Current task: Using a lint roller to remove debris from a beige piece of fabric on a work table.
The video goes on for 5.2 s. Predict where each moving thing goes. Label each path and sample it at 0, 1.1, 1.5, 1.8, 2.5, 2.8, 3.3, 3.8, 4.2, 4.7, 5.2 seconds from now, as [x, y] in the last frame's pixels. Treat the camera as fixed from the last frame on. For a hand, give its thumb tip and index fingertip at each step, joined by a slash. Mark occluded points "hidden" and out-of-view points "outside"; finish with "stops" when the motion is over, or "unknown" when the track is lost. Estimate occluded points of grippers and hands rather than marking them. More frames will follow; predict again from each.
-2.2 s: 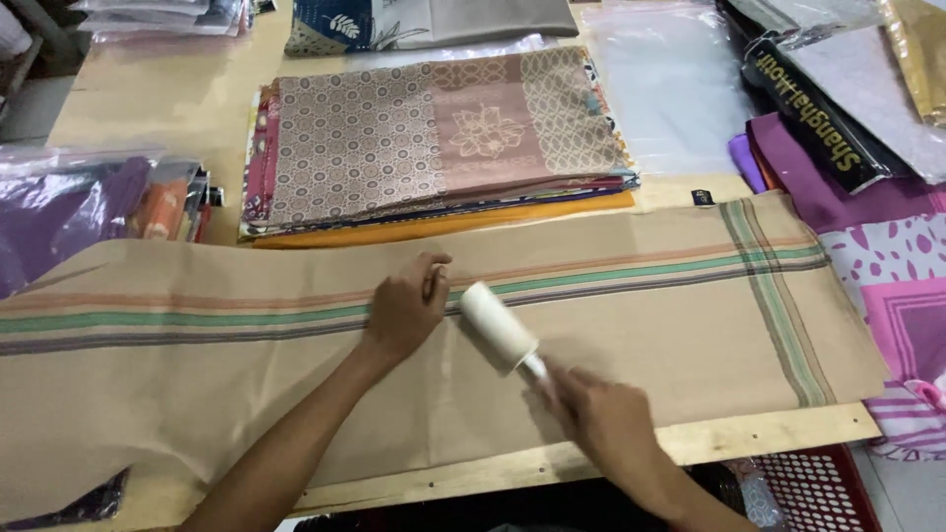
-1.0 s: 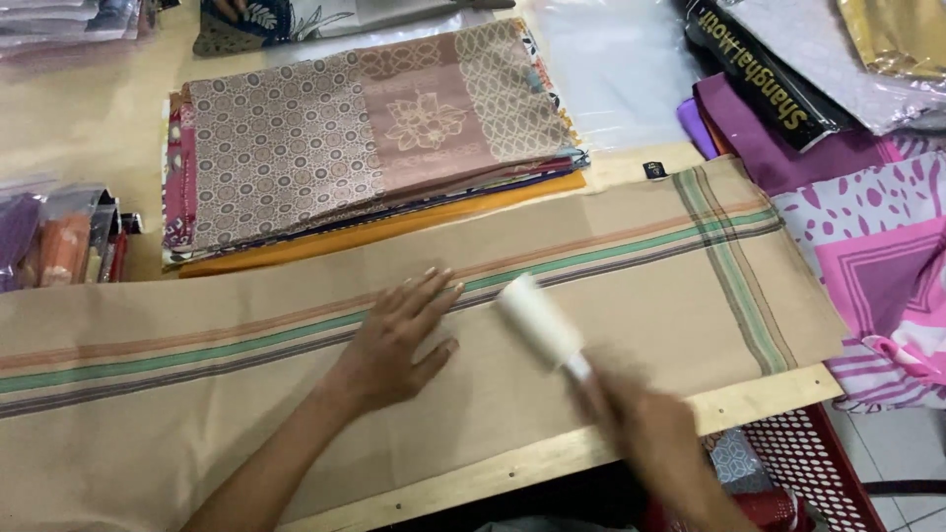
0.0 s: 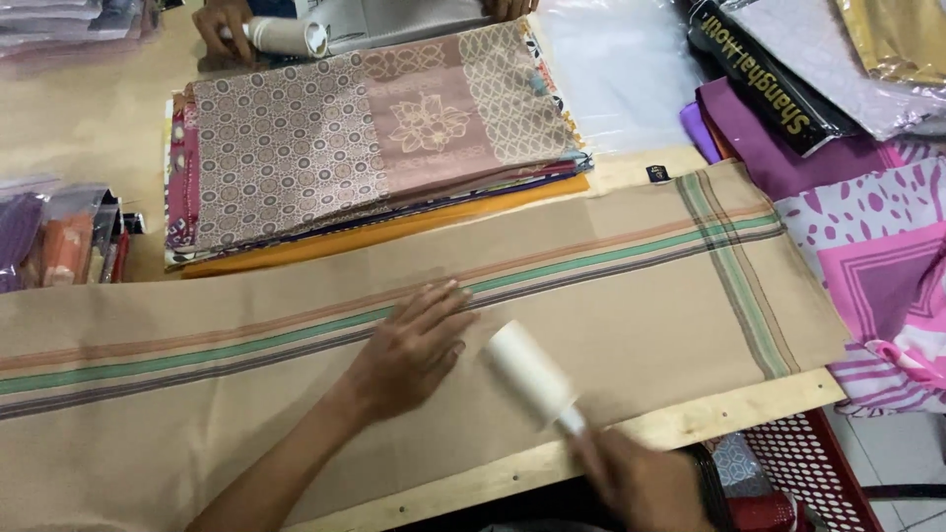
white lint roller: [538, 380] [676, 339] [777, 308] [461, 437] [720, 201] [754, 198] [701, 222] [739, 205] [657, 240] [639, 246] [615, 293]
left hand: [462, 349]/[479, 315] [503, 418]/[516, 336] [502, 414]/[514, 335] [415, 306]/[414, 256] [413, 306]/[408, 255] [414, 307]/[408, 256] stops
right hand: [580, 450]/[597, 438] [695, 407]/[705, 400] [768, 376]/[787, 362] [530, 472]/[520, 432] [741, 257]/[744, 252] [769, 249]/[771, 252] [738, 265]/[740, 263] [755, 256]/[762, 252] [689, 289]/[690, 276] [675, 294]/[680, 281] [652, 347]/[664, 341]

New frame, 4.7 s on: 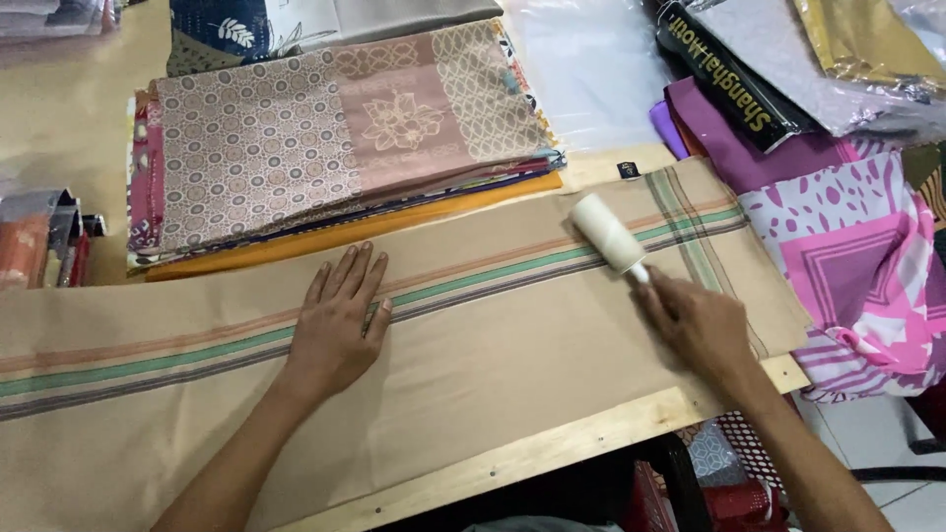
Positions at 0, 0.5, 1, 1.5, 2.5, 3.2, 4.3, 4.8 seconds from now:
white lint roller: [613, 239] [590, 285] [604, 249] [617, 243] [756, 236] [732, 317] [572, 371] [683, 321]
right hand: [648, 285]/[653, 272] [626, 337]/[638, 331] [660, 301]/[660, 289] [653, 284]/[655, 294] [754, 297]/[756, 310] [739, 398]/[760, 393] [610, 460]/[635, 471] [680, 412]/[695, 389]

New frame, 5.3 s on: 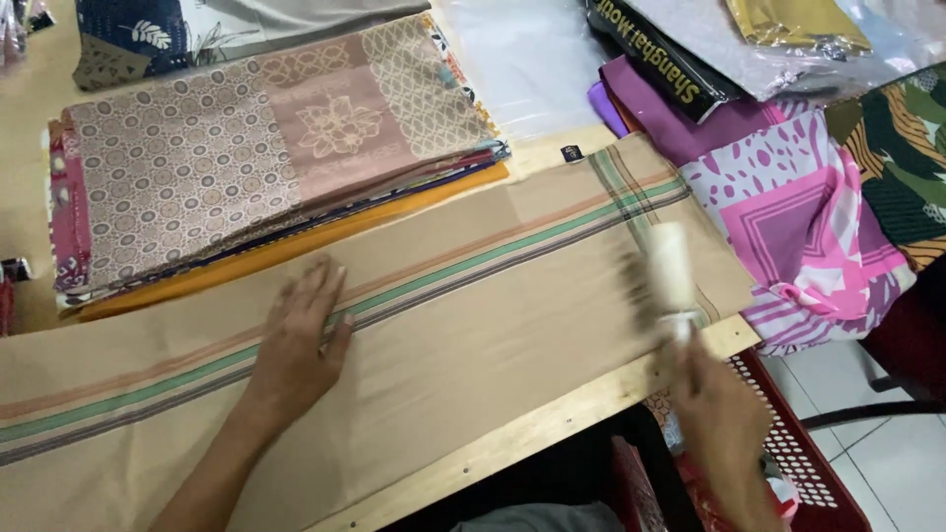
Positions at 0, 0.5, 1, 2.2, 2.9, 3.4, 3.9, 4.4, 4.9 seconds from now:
white lint roller: [673, 278] [456, 393] [581, 323] [655, 270] [330, 518] [354, 481] [364, 451] [366, 408] [305, 402]
left hand: [354, 322]/[347, 268] [433, 399]/[427, 320] [434, 391]/[432, 323] [384, 348]/[377, 292] [280, 328]/[279, 282] [276, 326]/[276, 281] [277, 326]/[277, 282] [298, 414]/[320, 390] [425, 459]/[453, 397]
right hand: [668, 360]/[680, 349] [505, 450]/[503, 408] [614, 401]/[624, 404] [672, 338]/[675, 319] outside/[392, 504] [434, 476]/[407, 445] [441, 442]/[411, 423] [416, 405]/[388, 385] [373, 360]/[347, 355]

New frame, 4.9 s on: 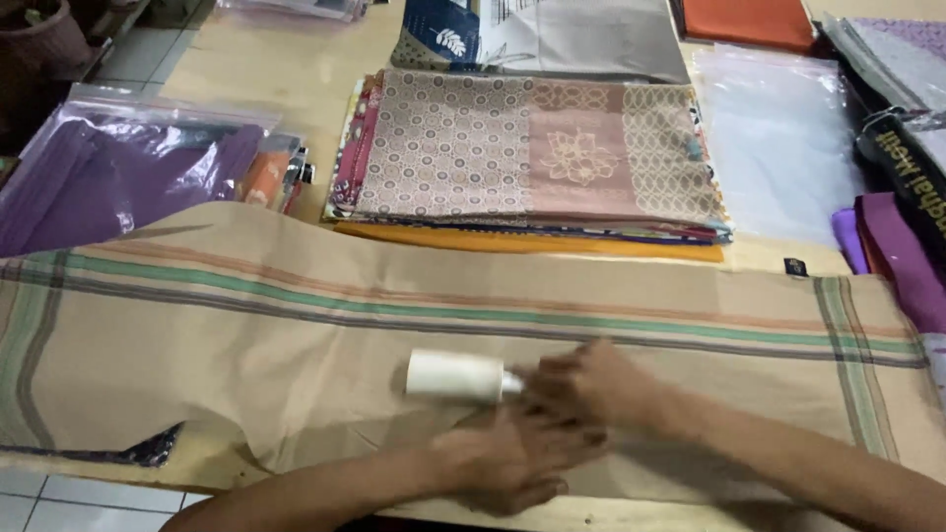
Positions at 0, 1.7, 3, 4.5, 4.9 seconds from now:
white lint roller: [466, 378] [394, 334] [367, 362] [364, 368] [365, 401]
left hand: [564, 489]/[606, 445] outside [258, 431]/[228, 429] stops
right hand: [536, 372]/[516, 356] [457, 360]/[457, 347] [432, 393]/[414, 373] [428, 400]/[412, 387] [436, 430]/[415, 411]

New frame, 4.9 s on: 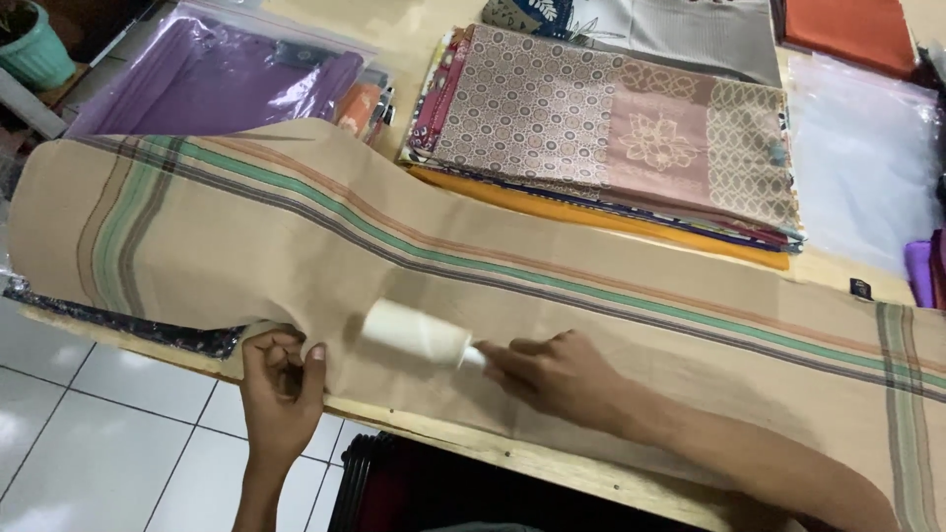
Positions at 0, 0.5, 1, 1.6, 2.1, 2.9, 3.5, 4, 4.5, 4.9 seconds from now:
white lint roller: [426, 338] [485, 227] [482, 206] [511, 253] [519, 337] [541, 254] [526, 400] [711, 385] [579, 423] [879, 463]
left hand: [319, 351]/[296, 342] [318, 350]/[292, 343] [313, 349]/[280, 345] [463, 303]/[454, 257] [454, 307]/[436, 261] [425, 297]/[433, 258] [461, 316]/[468, 276] [520, 407]/[538, 340] [563, 395]/[582, 336] [565, 408]/[589, 344]
right hand: [489, 377]/[471, 356] [535, 277]/[531, 269] [523, 250]/[537, 250] [565, 296]/[562, 284] [584, 367]/[579, 357] [583, 305]/[585, 289] [576, 485]/[571, 444] [697, 462]/[713, 449] [611, 510]/[621, 477] outside

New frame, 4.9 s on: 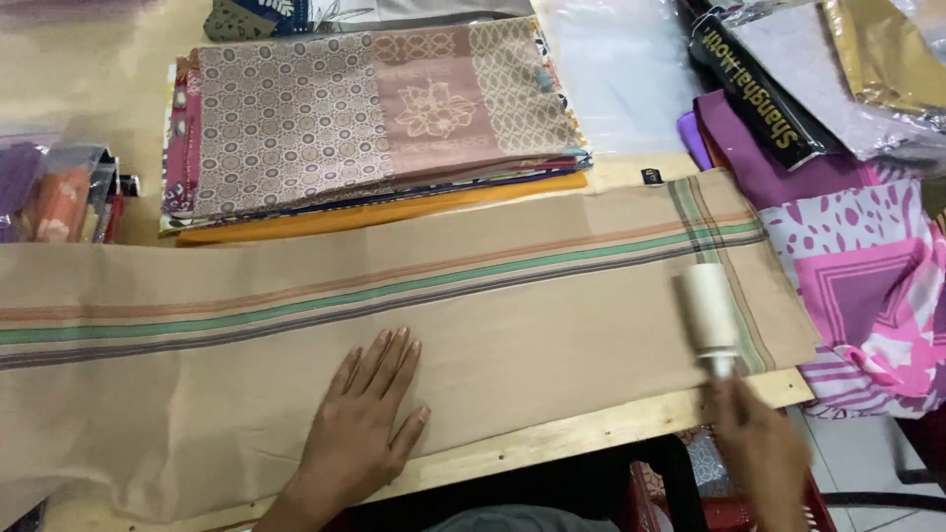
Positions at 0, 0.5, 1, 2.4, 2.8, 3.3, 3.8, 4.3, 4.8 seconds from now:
white lint roller: [709, 318] [446, 337] [718, 203] [392, 325] [538, 229] [655, 215] [569, 263] [589, 285] [717, 276]
left hand: [426, 409]/[417, 342] [382, 297]/[373, 247] [364, 290]/[354, 241] [355, 313]/[366, 259] [386, 321]/[378, 263] [383, 315]/[380, 267] [374, 314]/[374, 261] [401, 331]/[395, 270] [440, 389]/[449, 313]
right hand: [716, 382]/[723, 388] [503, 413]/[497, 379] [723, 256]/[722, 268] [442, 391]/[436, 355] [552, 283]/[563, 305] [656, 284]/[663, 294] [590, 337]/[599, 313] [631, 384]/[632, 367] [709, 360]/[729, 333]

